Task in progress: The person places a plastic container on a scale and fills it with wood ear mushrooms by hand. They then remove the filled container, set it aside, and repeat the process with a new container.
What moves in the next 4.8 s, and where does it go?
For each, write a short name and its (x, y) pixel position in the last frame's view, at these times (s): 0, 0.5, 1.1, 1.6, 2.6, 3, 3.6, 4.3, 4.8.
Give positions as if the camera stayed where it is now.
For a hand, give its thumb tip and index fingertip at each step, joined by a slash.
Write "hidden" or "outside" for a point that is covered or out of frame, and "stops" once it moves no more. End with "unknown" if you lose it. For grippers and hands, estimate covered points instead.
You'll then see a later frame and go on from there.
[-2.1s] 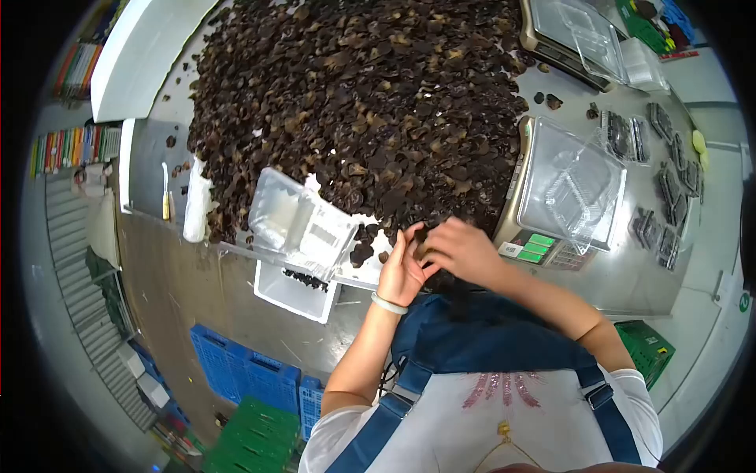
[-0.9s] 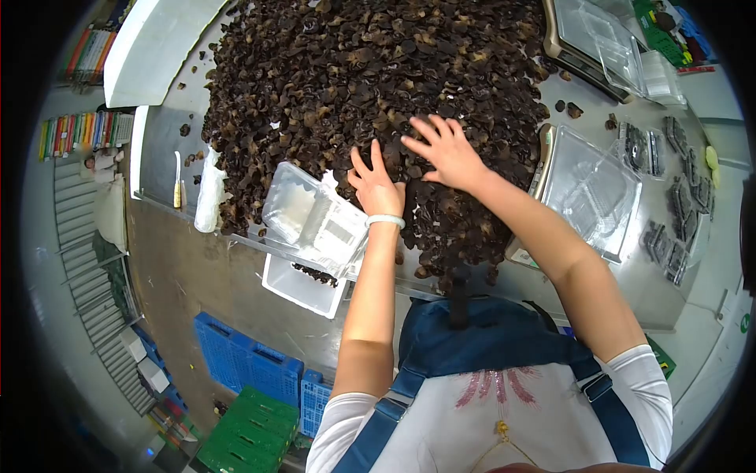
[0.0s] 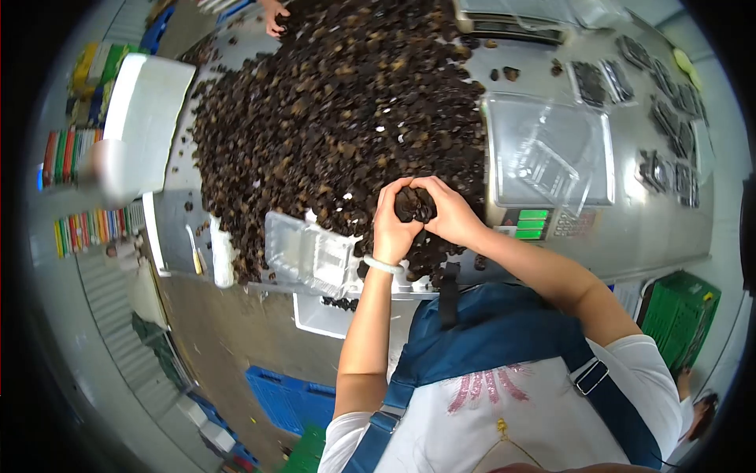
clear plastic clamshell container: (550, 166) (550, 166) (550, 166) (543, 125) (548, 134) stops
handful of wood ear mushrooms: (413, 205) (565, 172) (564, 171) (546, 155) stops
left hand: (415, 220)/(408, 181) (548, 183)/(573, 150) (551, 187)/(555, 164) (536, 128)/(536, 118) (524, 149)/(532, 150) (465, 207)/(470, 202) (318, 318)/(304, 314) (417, 180)/(417, 176) (450, 199)/(452, 186)
right hand: (425, 218)/(413, 186) (563, 195)/(573, 158) (583, 198)/(594, 177) (560, 139)/(562, 126) (555, 168)/(554, 160) (480, 167)/(469, 156) (498, 168)/(494, 150) (609, 204)/(610, 194) (594, 210)/(593, 202)

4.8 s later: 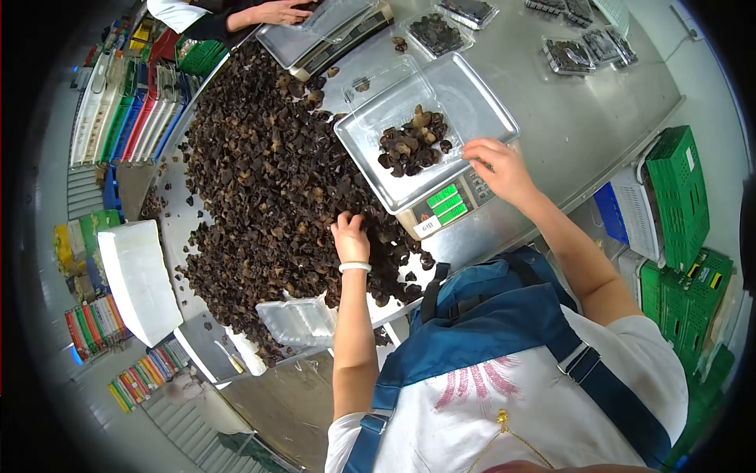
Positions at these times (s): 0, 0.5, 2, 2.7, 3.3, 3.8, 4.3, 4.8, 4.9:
clear plastic clamshell container: (404, 121) (404, 121) (404, 121) (419, 144) (555, 55) (566, 58) stops
clear plastic clamshell container: hidden hidden hidden hidden hidden (284, 332) (374, 155) (418, 120) (418, 120)
handful of wood ear mushrooms: (415, 143) (415, 143) (415, 143) (416, 144) (557, 57) (566, 58) stops
left hand: (363, 228)/(357, 217) (440, 148)/(437, 124) (329, 150)/(333, 146) (388, 179)/(383, 178) (304, 302)/(291, 305) (311, 339)/(312, 344) (326, 283)/(300, 283) (392, 281)/(381, 264) (382, 270)/(373, 252)
right hand: (475, 160)/(469, 154) (459, 143)/(453, 135) (467, 147)/(465, 133) (459, 148)/(457, 140) (571, 106)/(565, 97) (389, 245)/(380, 235) (408, 191)/(410, 186) (406, 218)/(400, 209) (384, 259)/(369, 251)

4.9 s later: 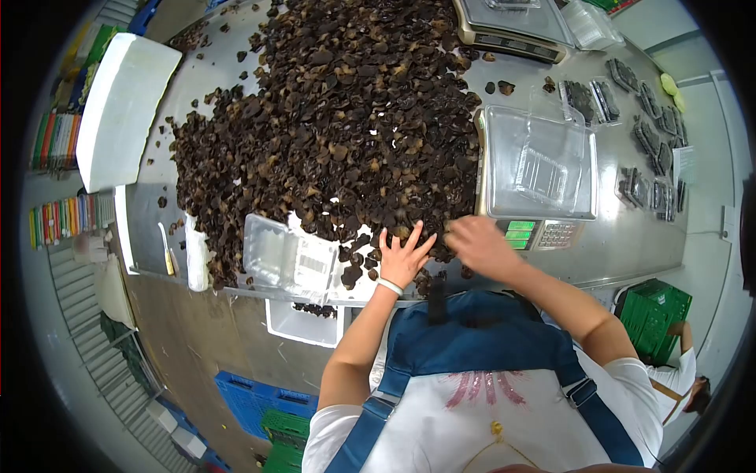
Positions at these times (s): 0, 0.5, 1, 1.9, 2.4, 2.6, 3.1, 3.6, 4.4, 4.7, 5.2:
handful of wood ear mushrooms: hidden hidden (394, 200) (549, 166) (553, 176) stops
small bunch of wood ear mushrooms: hidden hidden hidden hidden hidden hidden (383, 178) (472, 177) (516, 263) (423, 283) (425, 279)
left hand: (427, 255)/(434, 235) (369, 146)/(344, 130) (379, 226)/(368, 186) (551, 187)/(569, 149) (549, 187)/(556, 153) (547, 186)/(552, 164) (388, 177)/(388, 168) (457, 163)/(465, 152) (527, 242)/(524, 236) (422, 263)/(424, 267) (419, 260)/(424, 262)
right hand: (461, 251)/(452, 235) (403, 152)/(404, 117) (429, 209)/(410, 176) (556, 183)/(575, 152) (575, 199)/(585, 175) (579, 196)/(583, 179) (592, 202)/(592, 192) (578, 179)/(578, 177) (555, 255)/(553, 248) (529, 263)/(529, 248) (587, 217)/(595, 208)

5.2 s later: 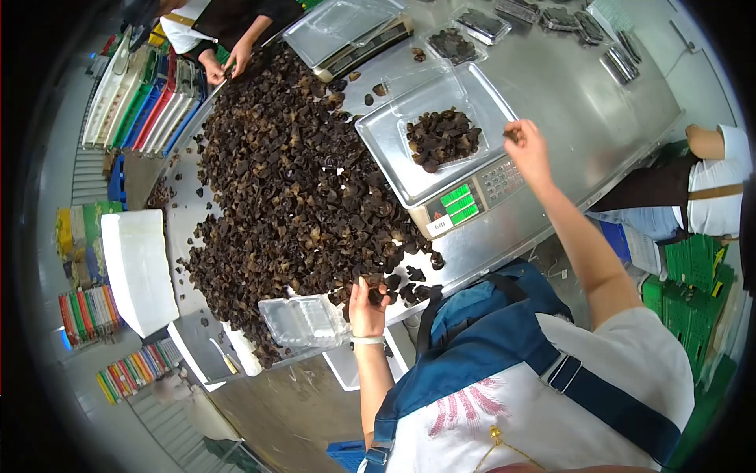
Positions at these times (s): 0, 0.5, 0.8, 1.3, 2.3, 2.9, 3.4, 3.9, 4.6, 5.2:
clear plastic clamshell container: (437, 118) (437, 118) (437, 118) (437, 118) (437, 118) (437, 118) (446, 133) (451, 140) (600, 70) (600, 70)
handful of wood ear mushrooms: (443, 138) (443, 138) (443, 138) (443, 138) (443, 138) (442, 125) (448, 122) (448, 137) (600, 70) (600, 70)
small bunch of wood ear mushrooms: (374, 291) (369, 274) (376, 266) (377, 261) hidden hidden hidden hidden hidden hidden
left hand: (359, 279)/(368, 277) (343, 267)/(361, 258) (354, 260)/(366, 252) (359, 255)/(370, 245) (342, 247)/(324, 242) (424, 146)/(415, 124) (416, 127)/(404, 117) (416, 164)/(407, 152) (335, 328)/(332, 331) (315, 267)/(294, 270)
right hand: (502, 145)/(501, 131) (373, 284)/(361, 271) (418, 137)/(414, 136) (396, 211)/(392, 201) (431, 221)/(425, 216) (462, 142)/(458, 122) (504, 126)/(504, 122) (487, 152)/(487, 143) (477, 131)/(472, 124) (382, 205)/(382, 204)

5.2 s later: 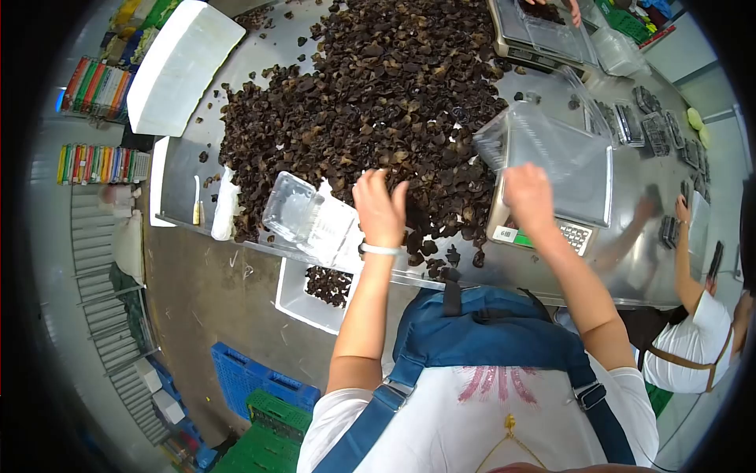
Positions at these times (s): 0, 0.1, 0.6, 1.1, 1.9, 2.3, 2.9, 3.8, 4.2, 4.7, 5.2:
clear plastic clamshell container: (532, 132) (555, 150) (567, 157) stops
handful of wood ear mushrooms: hidden hidden hidden hidden (428, 163) (539, 158) (582, 165) (564, 168) stops
left hand: (408, 186)/(387, 172) (392, 199)/(368, 199) (440, 211)/(438, 186) (404, 123)/(390, 113) (424, 183)/(425, 143) (522, 174)/(535, 138) (557, 167)/(568, 139) (516, 141)/(516, 131) (477, 151)/(482, 134) (550, 161)/(554, 154) (532, 142)/(531, 135)
right hand: (507, 185)/(510, 184) (536, 183)/(538, 172) (453, 197)/(439, 173) (416, 133)/(410, 103) (433, 183)/(428, 154) (529, 175)/(539, 147) (589, 204)/(599, 189) (576, 186)/(592, 164) (594, 206)/(607, 185) (578, 187)/(583, 163) (550, 164)/(549, 164)

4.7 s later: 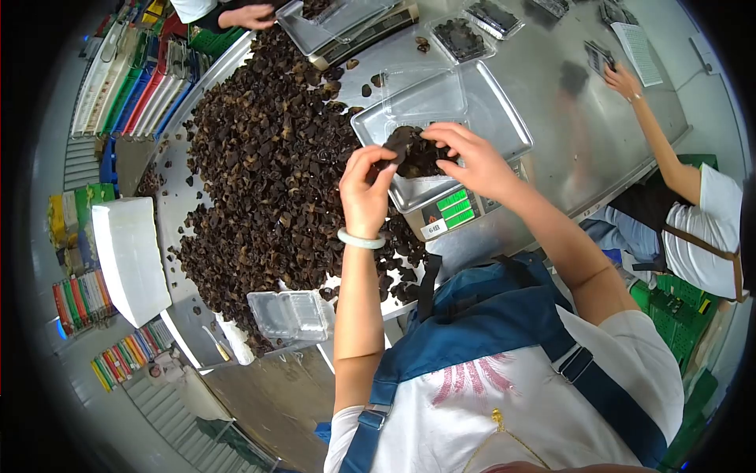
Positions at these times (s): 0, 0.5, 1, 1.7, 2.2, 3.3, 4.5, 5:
clear plastic clamshell container: (425, 124) (425, 124) (425, 124) (425, 124) (426, 123) (519, 76) (546, 59) (546, 59)
clear plastic clamshell container: hidden hidden hidden hidden hidden hidden (322, 265) (409, 138)
stack of clear plastic containers: (289, 316) (289, 316) (289, 316) (289, 316) (289, 316) (289, 316) (299, 224) (287, 318)
handful of wood ear mushrooms: (423, 154) (423, 154) (430, 147) (421, 155) (421, 155) (522, 74) (546, 59) (546, 59)
left hand: (391, 167)/(388, 158) (372, 155)/(367, 149) (420, 159)/(417, 140) (340, 358)/(323, 353) (375, 107)/(376, 108) (312, 296)/(290, 296) (302, 277)/(293, 271) (285, 342)/(269, 358)
right hand: (443, 161)/(428, 136) (414, 147)/(415, 148) (460, 122)/(459, 115) (475, 164)/(472, 153) (444, 163)/(430, 148) (550, 115)/(544, 107) (368, 291)/(361, 288) (430, 186)/(412, 166)

